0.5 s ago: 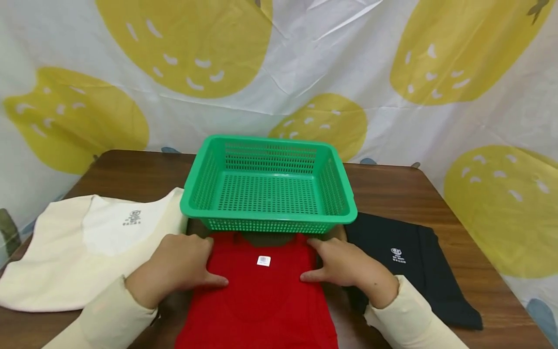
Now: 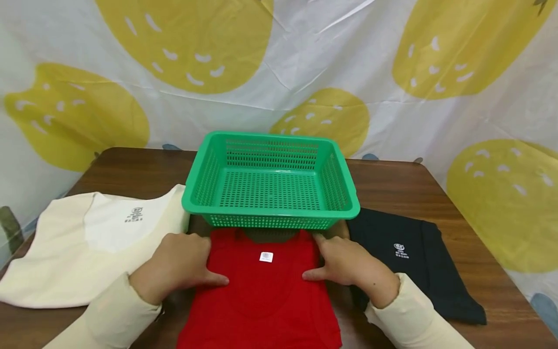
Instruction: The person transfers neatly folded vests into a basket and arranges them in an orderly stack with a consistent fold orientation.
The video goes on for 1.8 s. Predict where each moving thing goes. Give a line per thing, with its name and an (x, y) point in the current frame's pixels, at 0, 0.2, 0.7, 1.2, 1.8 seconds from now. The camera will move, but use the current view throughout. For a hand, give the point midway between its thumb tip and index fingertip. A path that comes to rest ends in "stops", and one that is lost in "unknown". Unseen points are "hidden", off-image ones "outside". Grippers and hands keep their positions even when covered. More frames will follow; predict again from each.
left hand: (215, 266) (217, 267) (222, 270) (226, 271) (226, 268)
right hand: (301, 249) (301, 251) (302, 260) stops

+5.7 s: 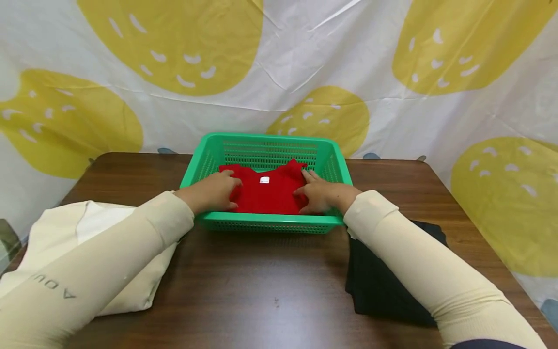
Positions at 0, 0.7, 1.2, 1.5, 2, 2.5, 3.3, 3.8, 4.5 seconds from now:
black folded vest: (388, 277) (388, 277) (388, 277) (408, 276) (401, 289) (374, 309) (317, 314) (281, 314) (283, 309)
left hand: (238, 195) (239, 209) (239, 208) (239, 208) (238, 209) (238, 209) (239, 208) (239, 209) (241, 204)
right hand: (290, 200) (290, 181) (370, 222) (389, 257) (386, 280) (362, 298) (314, 302) (285, 299) (288, 295)

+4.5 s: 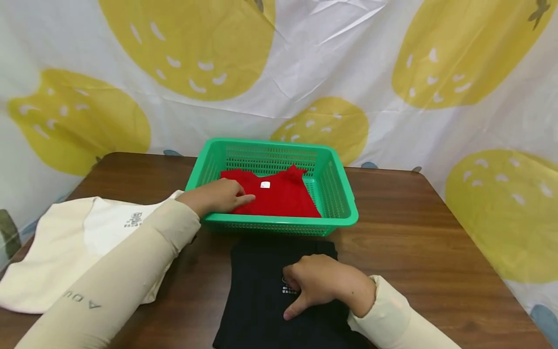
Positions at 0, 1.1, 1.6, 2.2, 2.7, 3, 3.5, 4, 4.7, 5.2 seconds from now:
black folded vest: (286, 299) (293, 297) (294, 301) (290, 305) (287, 312) (287, 312) (286, 312) (287, 312) (287, 312) (288, 317)
left hand: (243, 206) (256, 265) (252, 260) (248, 266) (240, 267) (242, 260) (244, 259) (238, 264) (239, 267) (242, 279)
right hand: (287, 294) (304, 261) (311, 250) (310, 256) (312, 265) (311, 267) (310, 266) (305, 269) (306, 273) (314, 287)

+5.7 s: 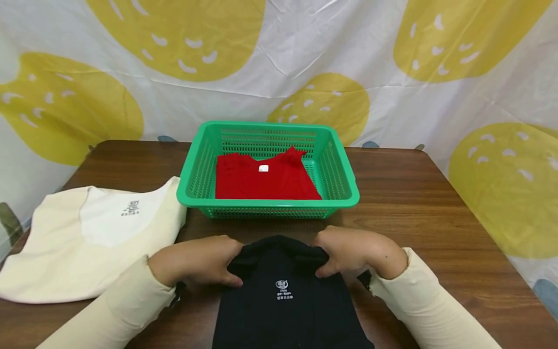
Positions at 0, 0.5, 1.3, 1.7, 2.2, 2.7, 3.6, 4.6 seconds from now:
black folded vest: (286, 299) (283, 288) (281, 276) (280, 274) (280, 279) (279, 290) (278, 294) (276, 263)
left hand: (240, 270) (246, 258) (245, 242) (244, 238) (246, 238) (232, 256) (231, 270) (237, 240)
right hand: (311, 266) (305, 250) (302, 236) (296, 228) (305, 243) (312, 253) (318, 271) (303, 238)

